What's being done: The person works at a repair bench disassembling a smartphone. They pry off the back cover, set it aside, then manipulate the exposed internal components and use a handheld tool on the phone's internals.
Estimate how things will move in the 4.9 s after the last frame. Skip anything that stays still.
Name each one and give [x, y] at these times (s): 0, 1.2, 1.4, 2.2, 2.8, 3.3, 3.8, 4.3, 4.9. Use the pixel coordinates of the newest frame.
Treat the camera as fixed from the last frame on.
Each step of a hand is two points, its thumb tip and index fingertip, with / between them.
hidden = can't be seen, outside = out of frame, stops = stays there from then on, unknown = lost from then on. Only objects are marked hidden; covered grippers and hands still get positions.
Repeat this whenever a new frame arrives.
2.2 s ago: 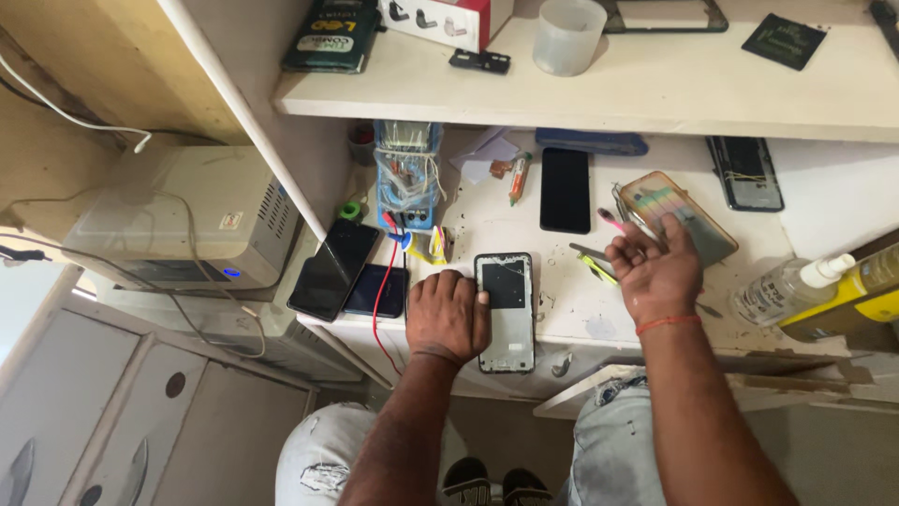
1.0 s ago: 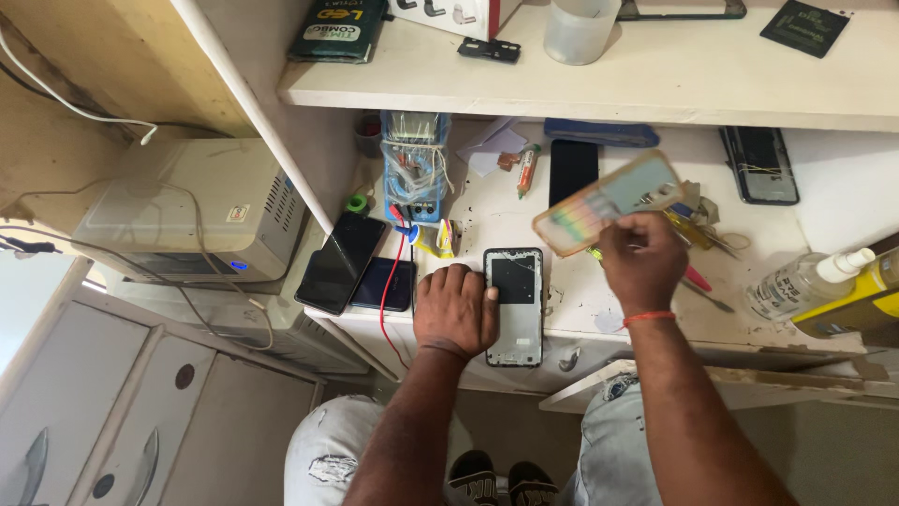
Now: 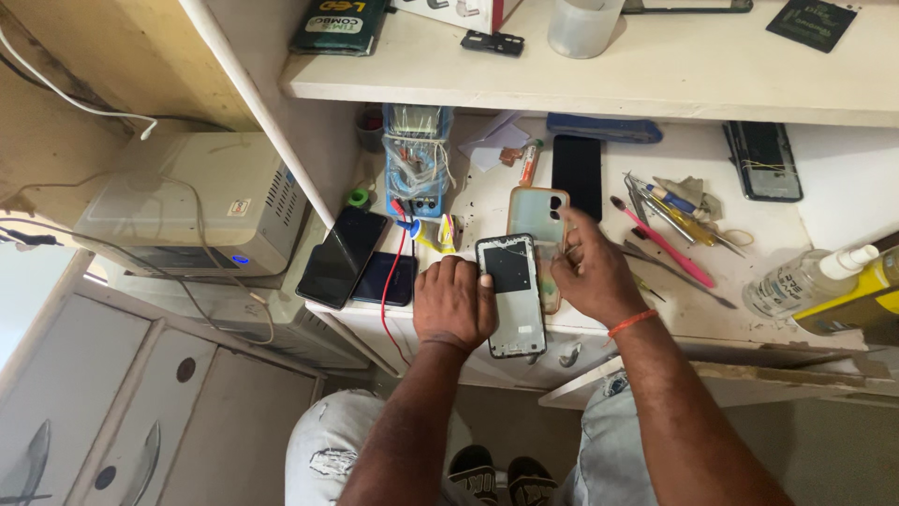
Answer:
rainbow phone case with tan rim: [538, 242] [529, 246] [529, 246] [529, 246] [525, 259] [524, 261] [524, 260] [527, 258] [519, 260]
grey phone frame with black patch: [511, 295] [509, 295] [510, 295] [549, 256] [528, 259] [527, 260] [526, 260] stops
left hand: [487, 280]/[474, 275] [484, 278]/[471, 275] [485, 278]/[472, 274] [504, 299]/[492, 266] [505, 305]/[493, 262] [508, 302]/[495, 260] [512, 301]/[494, 262] [508, 301]/[492, 263] [504, 301]/[490, 262]
right hand: [556, 263]/[561, 214] [528, 280]/[540, 284] [525, 281]/[533, 287] [571, 231]/[565, 234] [545, 241]/[546, 232] [542, 253]/[546, 229] [551, 253]/[548, 227] [543, 257]/[543, 234] [544, 259]/[543, 240]

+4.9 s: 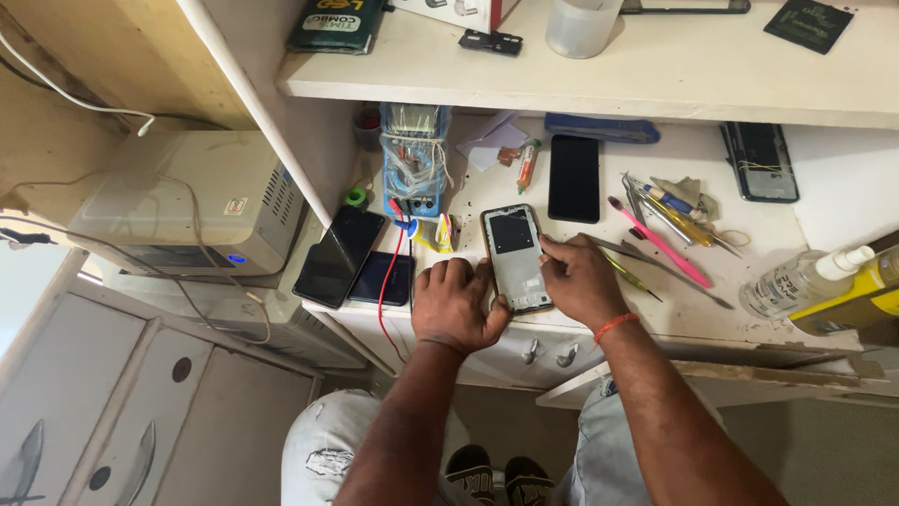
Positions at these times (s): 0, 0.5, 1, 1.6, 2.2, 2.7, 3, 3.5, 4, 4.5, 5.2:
rainbow phone case with tan rim: [517, 260] [511, 252] [509, 236] [499, 242] [530, 256] [528, 257] [528, 256] [521, 260] [523, 257] [518, 244] [512, 241]
grey phone frame with black patch: [517, 259] [511, 250] [508, 236] [499, 248] [524, 268] [524, 268] [524, 266] [514, 275] [515, 270] [518, 246] [511, 241]
left hand: [501, 301]/[488, 262] [498, 299]/[482, 261] [505, 297]/[481, 260] [492, 289]/[474, 278] [495, 295]/[485, 274] [494, 293]/[484, 273] [495, 292]/[486, 270] [495, 293]/[481, 274] [498, 292]/[481, 277] [494, 291]/[479, 283] [499, 293]/[476, 283]
right hand: [542, 259]/[540, 240] [537, 275]/[535, 253] [545, 278]/[535, 251] [530, 283]/[526, 267] [564, 241]/[540, 221] [561, 250]/[544, 232] [554, 236]/[543, 225] [514, 255]/[528, 242] [518, 249]/[532, 234] [522, 291]/[532, 239] [519, 284]/[532, 237]

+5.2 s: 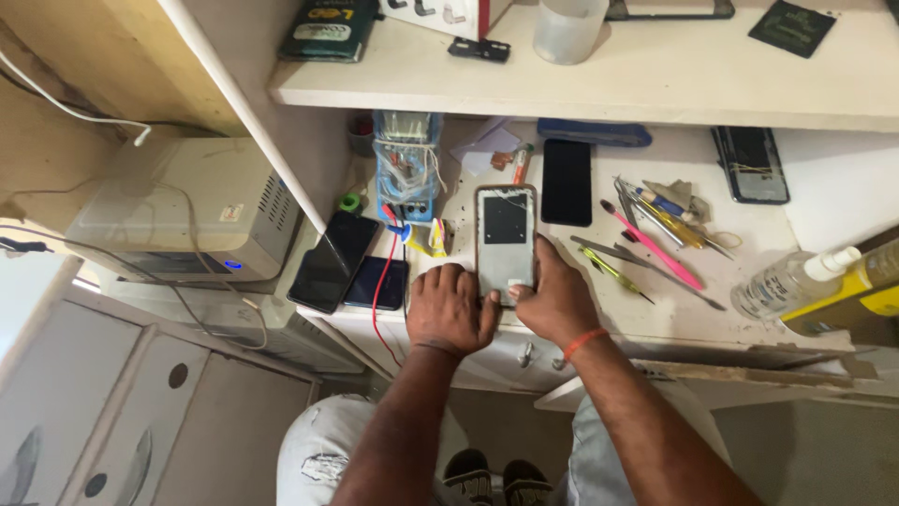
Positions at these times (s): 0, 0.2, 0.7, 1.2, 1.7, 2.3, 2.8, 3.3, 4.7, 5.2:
rainbow phone case with tan rim: [506, 245] [509, 248] [533, 231] [665, 195] [648, 183] [640, 174] stops
grey phone frame with black patch: [506, 245] [509, 248] [533, 231] [665, 194] [648, 181] [640, 173] stops
black phone with rubber band: [750, 163] [750, 163] [750, 163] [750, 163] [750, 163] [750, 163] [750, 163] [750, 165] [691, 163] [680, 165]
right hand: [514, 288]/[526, 240] [516, 290]/[525, 245] [580, 232]/[575, 223] [685, 211]/[693, 204] [656, 203]/[661, 205] [649, 191]/[663, 171] [733, 181]/[743, 181] [773, 174]/[761, 173] [716, 167]/[712, 173] [743, 177]/[740, 181]

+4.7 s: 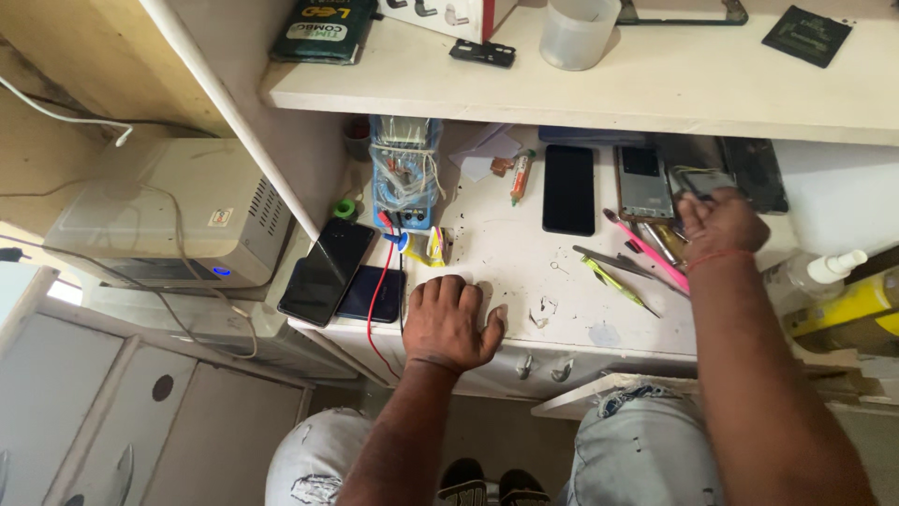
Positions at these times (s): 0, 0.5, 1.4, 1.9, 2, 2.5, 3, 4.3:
silver-edged phone with exposed internals: [754, 173] [754, 173] [755, 168] [667, 178] [606, 193] [530, 244] [503, 277] [518, 253]
left hand: [498, 312]/[474, 299] [498, 313]/[472, 300] [497, 314]/[472, 299] [496, 312]/[472, 298] [496, 311]/[471, 297] [499, 309]/[475, 260] [501, 313]/[466, 264] [492, 310]/[473, 282]
right hand: [719, 175]/[715, 181] [746, 185]/[743, 189] [732, 186]/[758, 190] [675, 200]/[675, 201] [632, 227]/[631, 225] [565, 272]/[567, 268] [548, 317]/[551, 299] [546, 283]/[542, 269]

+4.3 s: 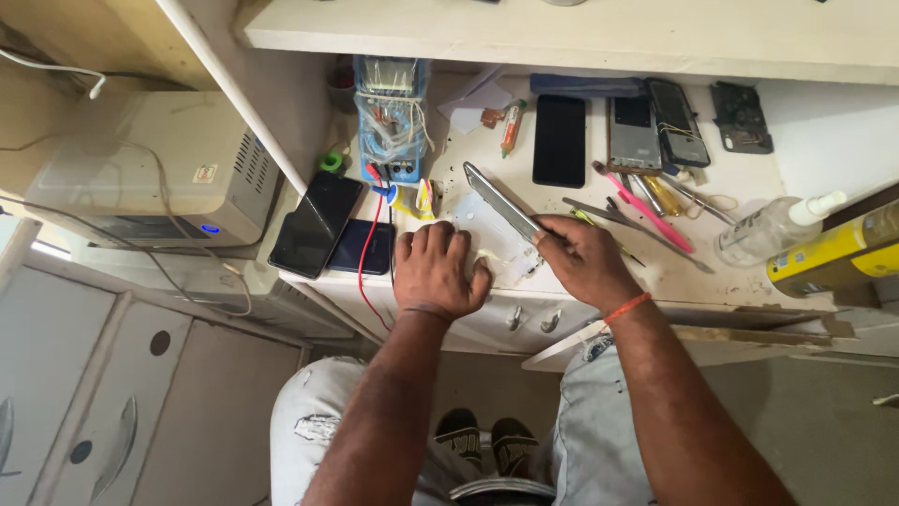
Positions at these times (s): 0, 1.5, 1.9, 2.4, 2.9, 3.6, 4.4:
silver-edged phone with exposed internals: [508, 208] [501, 237] [506, 235] [522, 242] stops
right hand: [536, 237]/[532, 224] [530, 289]/[530, 245] [532, 288]/[535, 234] [559, 230]/[553, 222] [519, 258]/[508, 235] [510, 237]/[495, 220] [504, 234]/[493, 222]

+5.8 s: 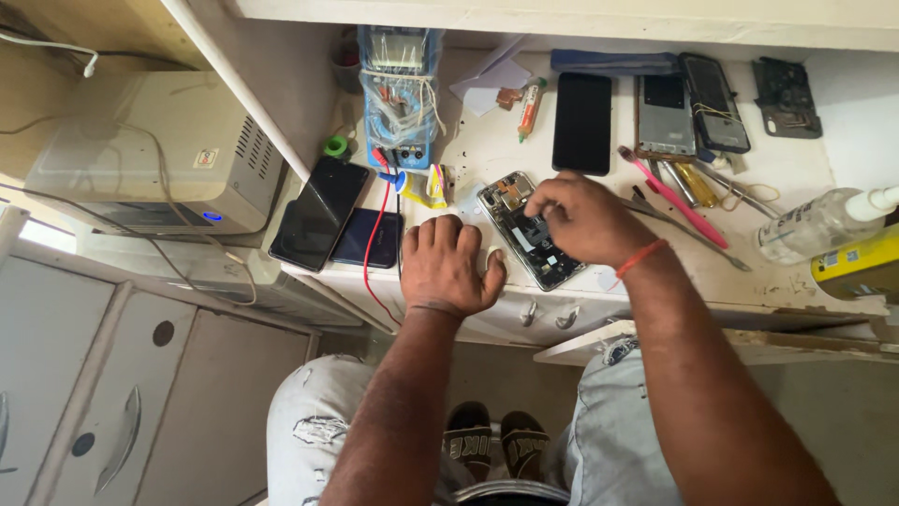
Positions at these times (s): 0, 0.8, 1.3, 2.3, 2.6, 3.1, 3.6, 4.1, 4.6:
left hand: [497, 255]/[470, 242] [498, 256]/[471, 242] [498, 255]/[471, 241] [501, 255]/[474, 243] [500, 256]/[473, 243] [502, 255]/[475, 245] [504, 255]/[490, 213] stops
right hand: [549, 211]/[532, 209] [549, 209]/[537, 197] [550, 209]/[534, 195] [549, 208]/[528, 197] [548, 211]/[528, 201] [536, 201]/[523, 196] [529, 200]/[521, 200] [562, 190]/[540, 189] [545, 200]/[532, 200]

